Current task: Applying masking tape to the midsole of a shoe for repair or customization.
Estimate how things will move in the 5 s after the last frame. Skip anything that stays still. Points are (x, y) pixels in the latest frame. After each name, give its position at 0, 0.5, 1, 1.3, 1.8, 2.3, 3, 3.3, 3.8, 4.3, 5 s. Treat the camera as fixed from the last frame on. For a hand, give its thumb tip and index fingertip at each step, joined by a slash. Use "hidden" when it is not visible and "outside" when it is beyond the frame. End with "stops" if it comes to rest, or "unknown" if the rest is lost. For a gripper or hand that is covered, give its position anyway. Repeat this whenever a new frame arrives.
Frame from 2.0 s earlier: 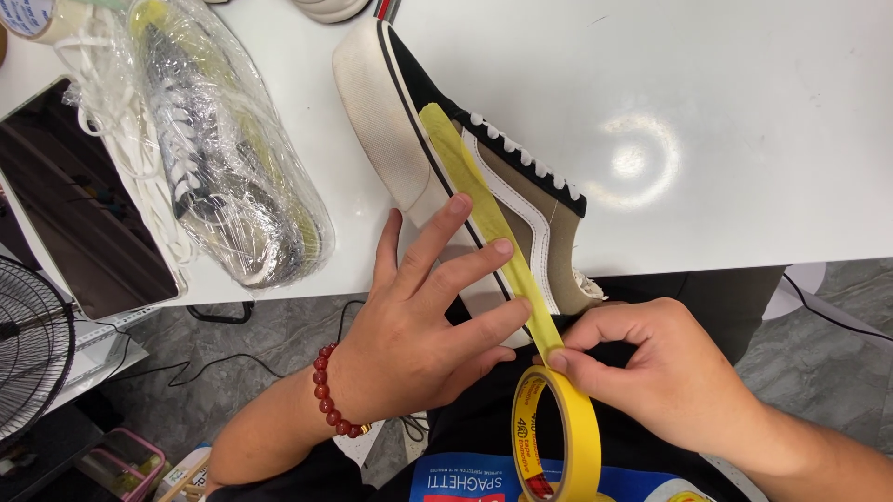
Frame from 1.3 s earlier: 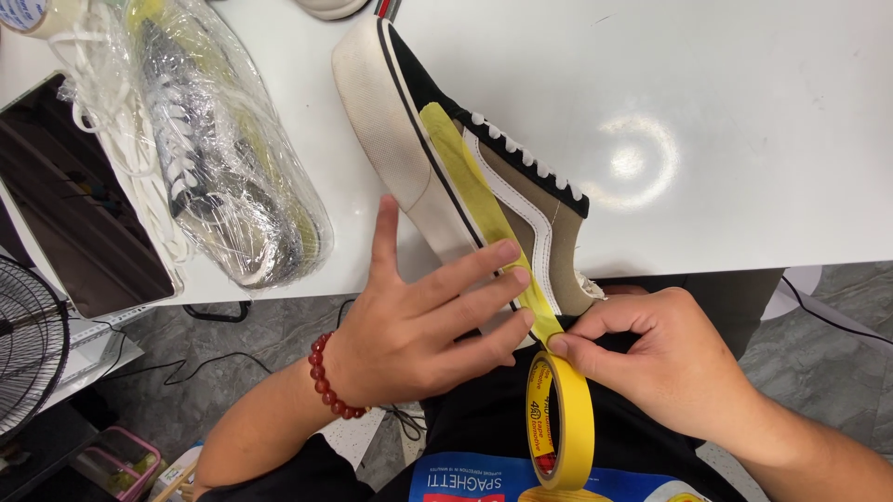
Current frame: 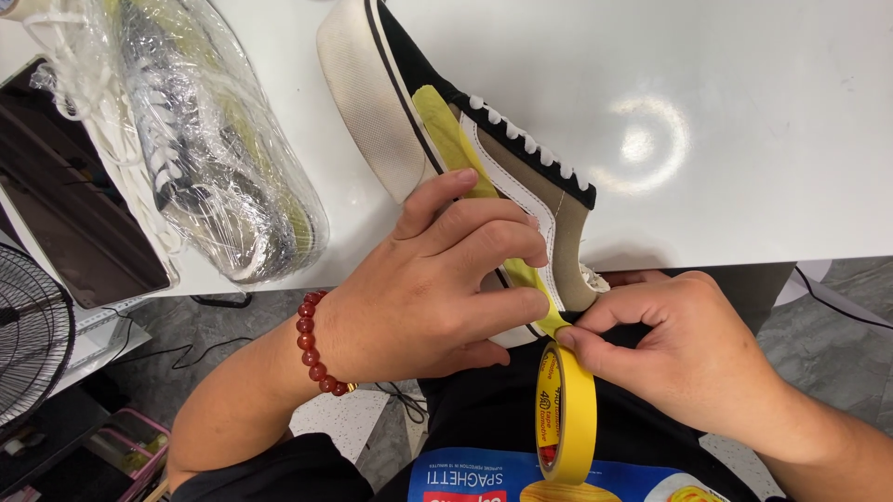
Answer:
yellow masking tape roll: (565, 413) (556, 408) (551, 410) (561, 434) (572, 449) (569, 439) (566, 429) (566, 419) (554, 407) (548, 402) (561, 416)
left hand: (498, 358)/(525, 319) (499, 360)/(523, 324) (500, 360)/(518, 319) (499, 360)/(522, 318) (499, 364)/(508, 322) (494, 367)/(494, 326) (497, 365)/(503, 328) (499, 366)/(506, 327) (501, 361)/(518, 330) (506, 347)/(515, 334) (503, 350)/(526, 332)
right hand: (567, 345)/(572, 339) (569, 350)/(571, 339) (561, 355)/(566, 344) (566, 366)/(566, 361) (570, 374)/(573, 380) (569, 363)/(569, 368) (567, 356)/(567, 354) (566, 349)/(571, 344) (561, 339)/(566, 336) (554, 332)/(562, 328) (559, 342)/(554, 339)

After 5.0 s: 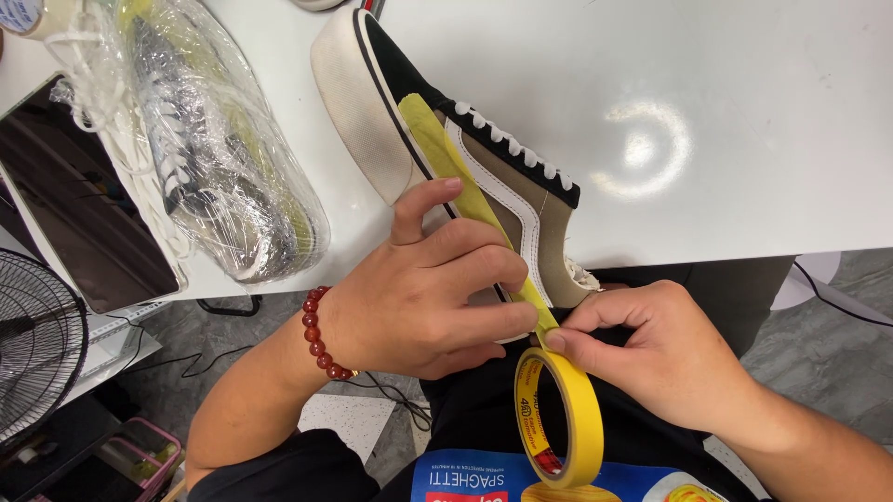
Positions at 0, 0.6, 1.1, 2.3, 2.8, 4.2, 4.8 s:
black and tan sneaker with white sole: (455, 173) (453, 169) (455, 169) (454, 166) (449, 173) (420, 240) (398, 241)
yellow masking tape roll: (558, 417) (562, 408) (554, 398) (543, 388) (561, 383) (558, 497) (583, 471)
left hand: (501, 350)/(522, 330) (499, 350)/(525, 325) (504, 340)/(532, 325) (504, 331)/(529, 322) (527, 314)/(529, 318) (521, 406)/(514, 451) (517, 427)/(518, 462)
right hand: (557, 343)/(553, 341) (560, 339)/(558, 336) (559, 334)/(560, 330) (555, 334)/(558, 324) (568, 341)/(564, 325) (564, 437)/(566, 425) (557, 492)/(569, 424)

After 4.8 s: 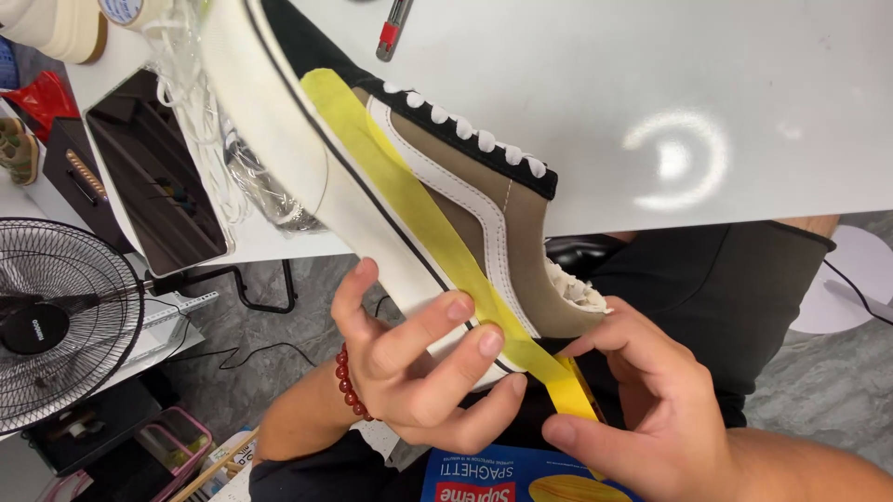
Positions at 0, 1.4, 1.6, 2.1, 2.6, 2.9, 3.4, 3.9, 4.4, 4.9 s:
black and tan sneaker with white sole: (413, 188) (463, 216) (467, 222) (478, 235) (481, 237) (476, 243) (469, 248) (447, 259) (418, 271) (411, 266)
yellow masking tape roll: (576, 404) (608, 452) (604, 456) (593, 453) (593, 449) (601, 449) (594, 454) (561, 465) (536, 480) (530, 466)
left hand: (514, 361)/(511, 378) (509, 357)/(490, 367) (512, 362)/(490, 369) (519, 360)/(485, 357) (525, 359)/(515, 391) (517, 365)/(488, 373) (499, 387)/(459, 361) (496, 377)/(443, 374) (455, 396)/(380, 385) (434, 391)/(375, 388)
right hand: (551, 426)/(563, 360) (557, 400)/(566, 395) (553, 397)/(555, 392) (547, 391)/(556, 393) (540, 383)/(553, 383) (540, 392)/(546, 372) (536, 390)/(550, 375) (507, 390)/(529, 379) (482, 398)/(498, 386) (479, 392)/(490, 374)

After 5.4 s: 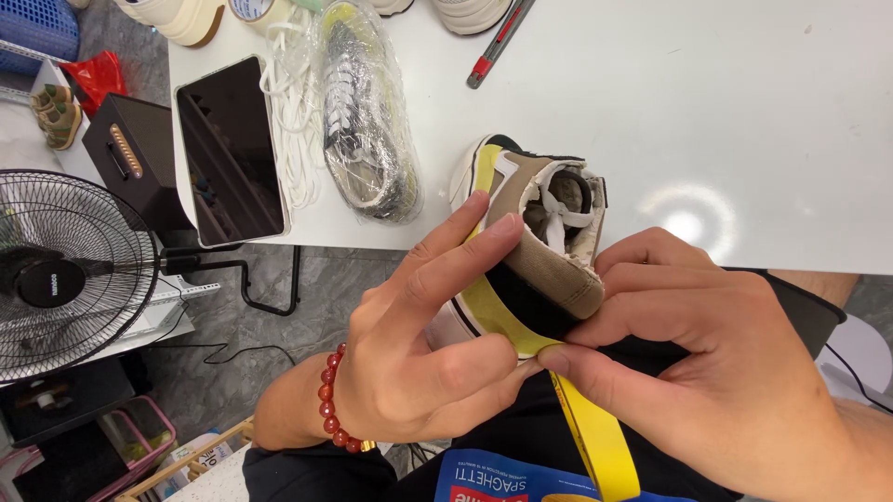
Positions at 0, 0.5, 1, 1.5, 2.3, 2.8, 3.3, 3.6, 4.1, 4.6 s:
black and tan sneaker with white sole: (525, 251) (519, 254) (516, 276) (502, 249) (509, 202) (492, 183) (496, 183) (482, 181) (472, 180) (481, 174)
yellow masking tape roll: (593, 436) (575, 430) (574, 445) (551, 416) (567, 375) (549, 346) (532, 356) (571, 349) (554, 348) (543, 344)
left hand: (536, 357)/(498, 346) (529, 358)/(490, 345) (524, 370)/(472, 283) (503, 329)/(449, 214) (501, 240)/(455, 160) (491, 220)/(437, 144) (490, 224)/(436, 151) (492, 216)/(438, 141) (511, 238)/(424, 135) (513, 240)/(411, 138)
right hand: (564, 368)/(579, 352) (558, 362)/(573, 343) (565, 379)/(566, 347) (547, 336)/(560, 321) (561, 300)/(562, 292) (569, 282)/(564, 254) (553, 274)/(560, 266) (579, 272)/(566, 253) (515, 301)/(564, 255) (548, 278)/(526, 260)

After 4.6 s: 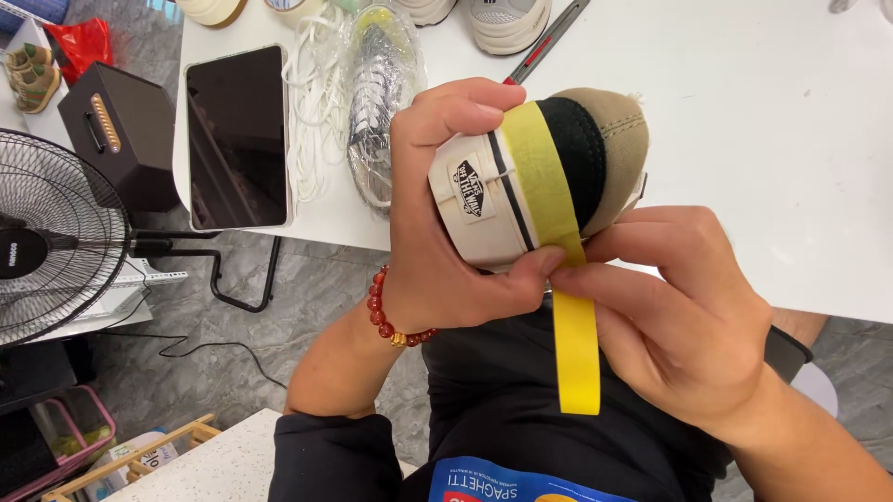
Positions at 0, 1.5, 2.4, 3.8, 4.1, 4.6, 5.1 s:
black and tan sneaker with white sole: (539, 177) (529, 191) (547, 245) (524, 319) (531, 330) (540, 319) (539, 323)
yellow masking tape roll: (576, 349) (625, 382) (597, 411) (617, 470) (616, 468) (617, 457) (607, 464)
left hand: (554, 246)/(483, 133) (546, 244)/(490, 121) (526, 350)/(501, 188) (501, 329)/(483, 273) (506, 325)/(501, 283) (543, 353)/(519, 270) (541, 365)/(519, 278)
right hand: (581, 286)/(570, 265) (578, 336)/(577, 299) (578, 329)/(568, 340) (553, 387)/(553, 400) (545, 376)/(545, 397) (560, 369)/(554, 390) (556, 376)/(550, 394)

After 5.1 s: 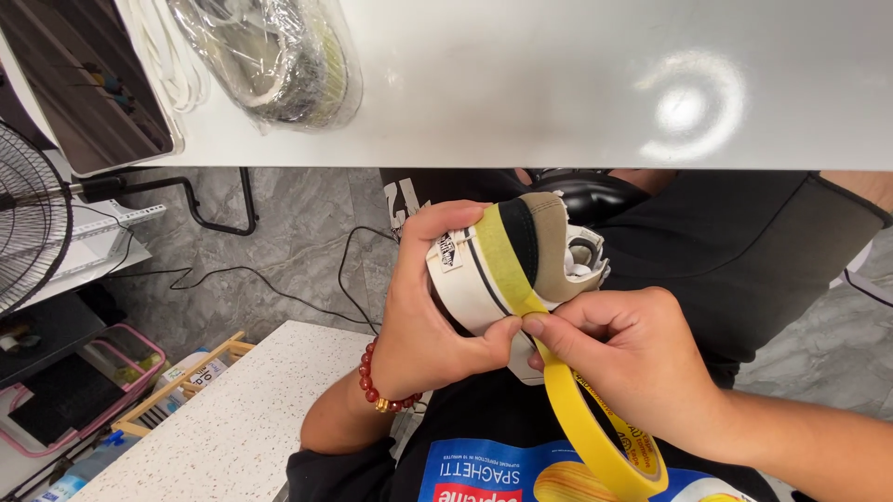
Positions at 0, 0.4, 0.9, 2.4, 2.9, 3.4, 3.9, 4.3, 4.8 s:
yellow masking tape roll: (604, 425) (600, 434) (597, 439) (571, 371) (624, 403) (630, 405) (618, 411) stops
left hand: (517, 323)/(474, 223) (522, 308)/(470, 213) (518, 314)/(455, 230) (507, 295)/(466, 209) (497, 283)/(460, 207) (508, 297)/(471, 212) (517, 311)/(479, 204) (523, 323)/(495, 245) (503, 315)/(495, 274)
right hand: (541, 327)/(537, 346) (535, 334)/(535, 342) (567, 360)/(567, 373) (572, 368)/(570, 330) (594, 370)/(576, 344) (618, 386)/(578, 363) (560, 344)/(567, 349) (562, 342)/(572, 348) (551, 339)/(558, 342)

